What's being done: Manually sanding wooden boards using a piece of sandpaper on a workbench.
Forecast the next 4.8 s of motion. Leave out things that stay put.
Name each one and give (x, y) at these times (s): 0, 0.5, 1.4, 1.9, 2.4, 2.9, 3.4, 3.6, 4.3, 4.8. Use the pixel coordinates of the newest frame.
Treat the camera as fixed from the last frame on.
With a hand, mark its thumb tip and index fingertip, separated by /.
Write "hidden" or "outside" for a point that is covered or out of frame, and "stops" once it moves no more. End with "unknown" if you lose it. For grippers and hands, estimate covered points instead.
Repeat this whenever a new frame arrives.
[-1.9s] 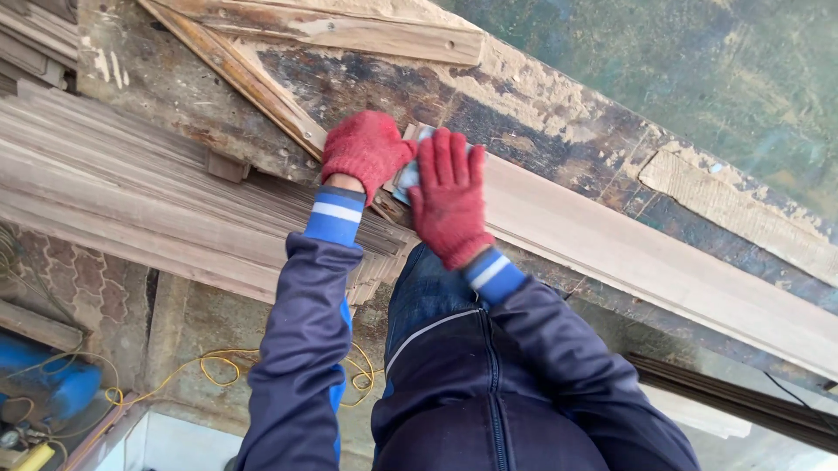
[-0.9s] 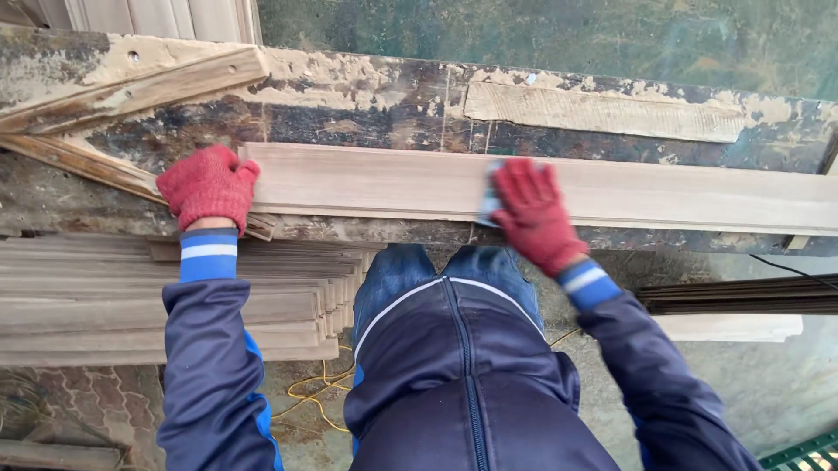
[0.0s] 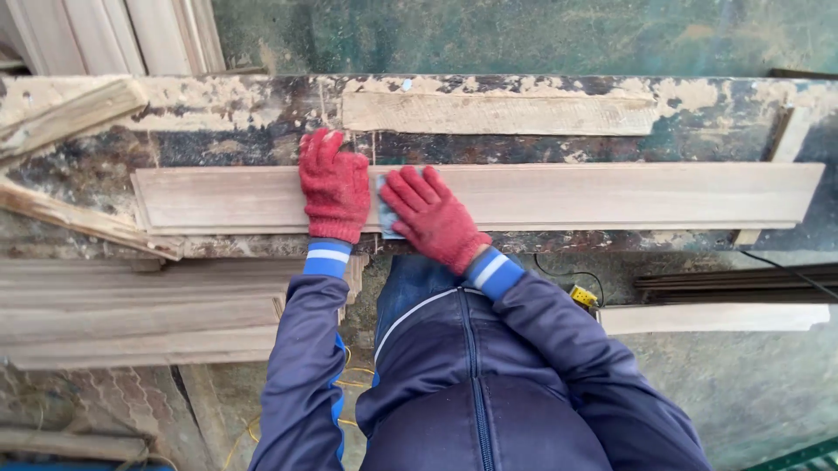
long pale wooden board: (482, 196) (500, 203) (621, 181) (574, 191) (532, 200) (497, 208) (512, 204) (512, 216) (404, 255) (323, 265)
blue-grey sandpaper piece: (395, 205) (668, 217) (806, 235) (797, 234) (784, 246) (810, 257) (802, 239) (822, 246) (400, 253) (235, 265)
left hand: (368, 154)/(354, 163) (439, 178)/(420, 152) (585, 206)/(554, 193) unknown
right hand: (389, 226)/(379, 187) (646, 220)/(674, 186) (796, 242)/(827, 225) (793, 239)/(816, 224) (775, 252)/(804, 237) (805, 265)/(823, 246) (760, 257)/(814, 225) (766, 259)/(804, 237) (409, 286)/(395, 258) (246, 293)/(219, 268)

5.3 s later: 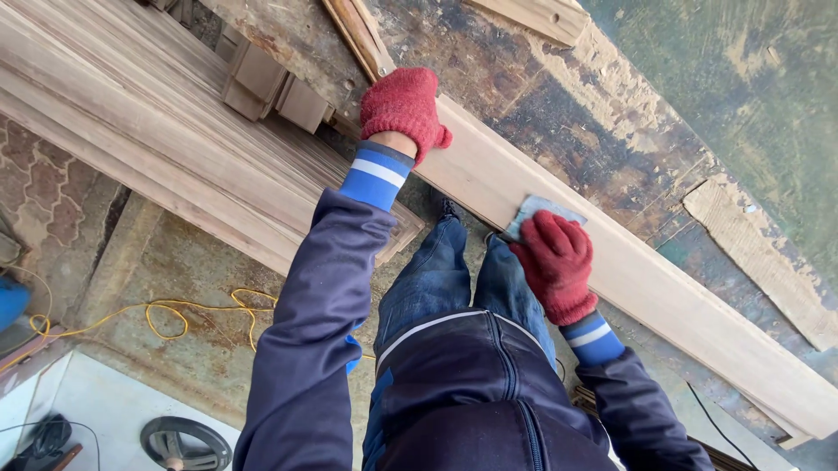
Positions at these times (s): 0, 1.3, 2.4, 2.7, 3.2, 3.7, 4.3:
long pale wooden board: (622, 266) (639, 274) (678, 289) (714, 301) (702, 291) (691, 289) (691, 293)
blue-grey sandpaper piece: (545, 222) (531, 208) (717, 324) (718, 327) (662, 279) (623, 264) (657, 273)
left hand: (444, 137)/(424, 100) (452, 136)/(431, 120) (453, 136)/(433, 96) (643, 208)/(625, 196) (620, 200)/(602, 196) (610, 201)/(596, 195) (600, 197)/(593, 190)
right hand: (512, 242)/(523, 223) (503, 223)/(526, 212) (695, 331)/(718, 320) (696, 325)/(716, 322) (647, 286)/(654, 274) (606, 275)/(615, 264) (639, 284)/(652, 270)

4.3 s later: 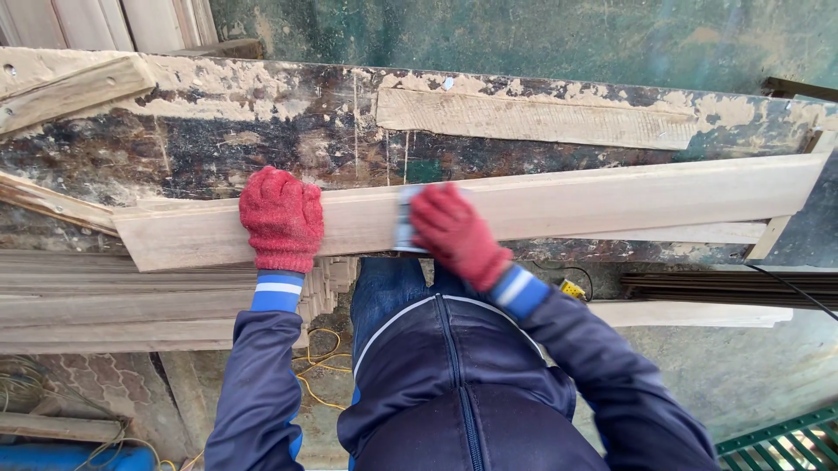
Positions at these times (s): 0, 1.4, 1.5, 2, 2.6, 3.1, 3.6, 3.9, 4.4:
long pale wooden board: (482, 209) (398, 241) (396, 242) (368, 252) (379, 249) (395, 239) (445, 222) (451, 217) (423, 231)
blue-grey sandpaper piece: (419, 217) (290, 257) (298, 256) (236, 264) (292, 261) (395, 255) (403, 243) (441, 242) (409, 255)
left hand: (315, 184)/(299, 184) (188, 204)/(127, 175) (187, 204)/(127, 177) (180, 207)/(118, 184) (183, 207)/(120, 183) (185, 202)/(127, 178) (181, 196)/(124, 169) (185, 197)/(127, 170) (190, 205)/(128, 178)
right hand: (407, 238)/(410, 217) (285, 284)/(270, 257) (306, 283)/(285, 256) (235, 293)/(218, 269) (283, 293)/(277, 266) (377, 284)/(384, 257) (405, 272)/(396, 241) (434, 269)/(429, 238) (400, 279)/(396, 258)

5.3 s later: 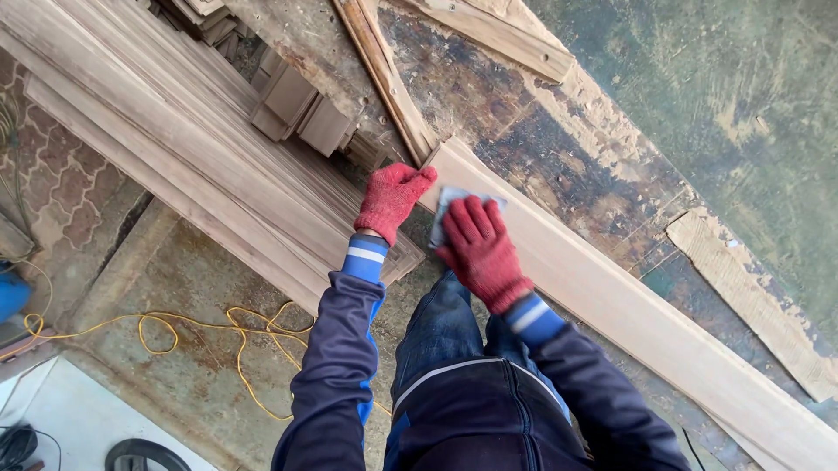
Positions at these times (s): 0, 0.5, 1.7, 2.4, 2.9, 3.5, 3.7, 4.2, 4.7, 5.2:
long pale wooden board: (628, 311) (622, 316) (617, 313) (626, 308) (626, 306) (636, 310) (618, 308) (609, 304) (605, 301) (615, 294)
blue-grey sandpaper piece: (461, 216) (526, 261) (441, 192) (456, 197) (518, 246) (593, 298) (497, 227) (471, 206) (449, 186) (476, 204)
left hand: (429, 171)/(420, 181) (429, 172)/(416, 183) (416, 161)/(411, 176) (417, 158)/(409, 172) (420, 159)/(412, 173) (418, 159)/(410, 170) (419, 164)/(412, 174) (409, 163)/(406, 176) (411, 167)/(418, 173) (512, 154)/(530, 87)
right hand: (430, 245)/(444, 214) (487, 294)/(507, 262) (405, 239)/(422, 187) (421, 248)/(436, 195) (475, 282)/(499, 241) (540, 319)/(573, 287) (456, 264)/(478, 224) (428, 257)/(439, 205) (410, 222)/(410, 192) (461, 238)/(452, 205)

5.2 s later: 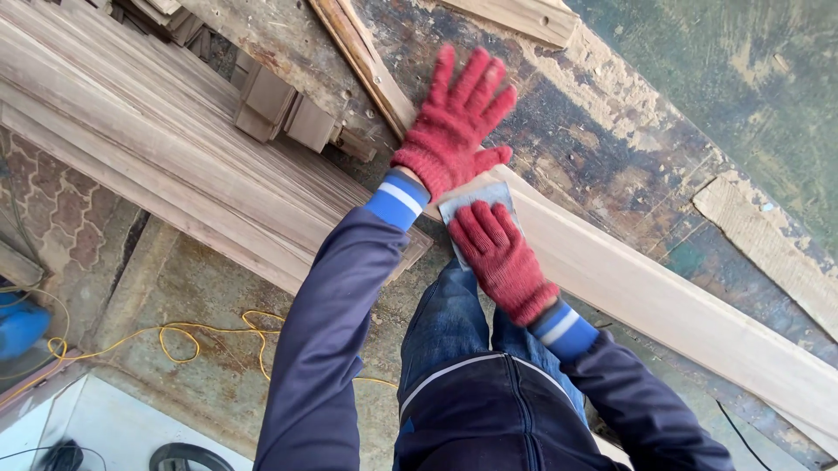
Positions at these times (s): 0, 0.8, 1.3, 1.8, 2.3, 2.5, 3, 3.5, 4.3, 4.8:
long pale wooden board: (635, 294) (642, 286) (627, 281) (639, 287) (664, 302) (678, 302) (687, 296) (741, 332) (710, 327) (720, 329)
blue-grey sandpaper piece: (477, 213) (455, 218) (456, 217) (531, 259) (615, 304) (532, 254) (681, 324) (720, 335) (744, 340) (722, 329)
left hand: (509, 153)/(521, 82) (497, 145)/(520, 98) (494, 142)/(516, 95) (497, 149)/(521, 101) (496, 146)/(521, 103) (497, 143)/(522, 101) (507, 143)/(523, 102) (672, 245)/(667, 204) (651, 244)/(659, 202) (633, 233)/(649, 198)
right hand: (466, 251)/(451, 218) (442, 250)/(428, 213) (427, 246)/(422, 210) (511, 289)/(507, 254) (599, 331)/(591, 297) (518, 286)/(516, 247) (645, 341)/(666, 309) (694, 348)/(704, 324) (721, 359)/(744, 338) (708, 350)/(704, 336)

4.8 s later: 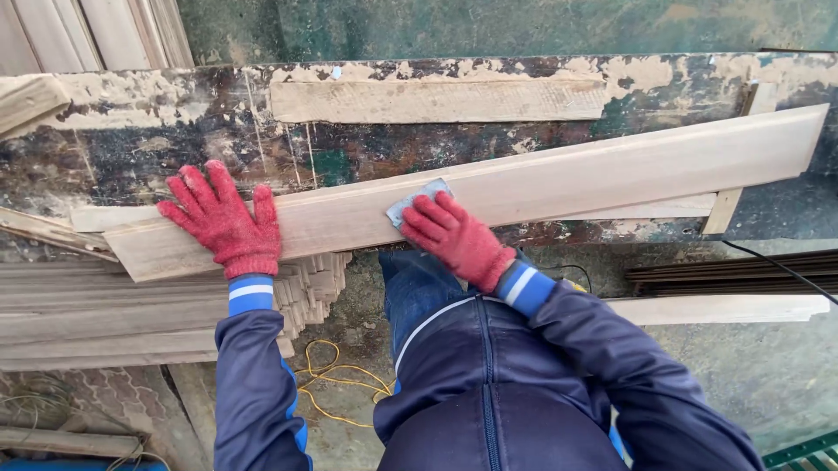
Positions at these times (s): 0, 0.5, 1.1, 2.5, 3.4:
long pale wooden board: (471, 194) (452, 202) (454, 199) (486, 198) (497, 197)
blue-grey sandpaper piece: (418, 207) (359, 222) (419, 212) (662, 179) outside
left hand: (267, 187)/(214, 161) (265, 190)/(212, 163) (265, 190)/(212, 162) (492, 150)/(460, 117) (496, 152)/(461, 120)
right hand: (421, 235)/(398, 228) (363, 251)/(343, 243) (410, 238)/(396, 233) (624, 204)/(624, 198) (820, 186)/(809, 168)

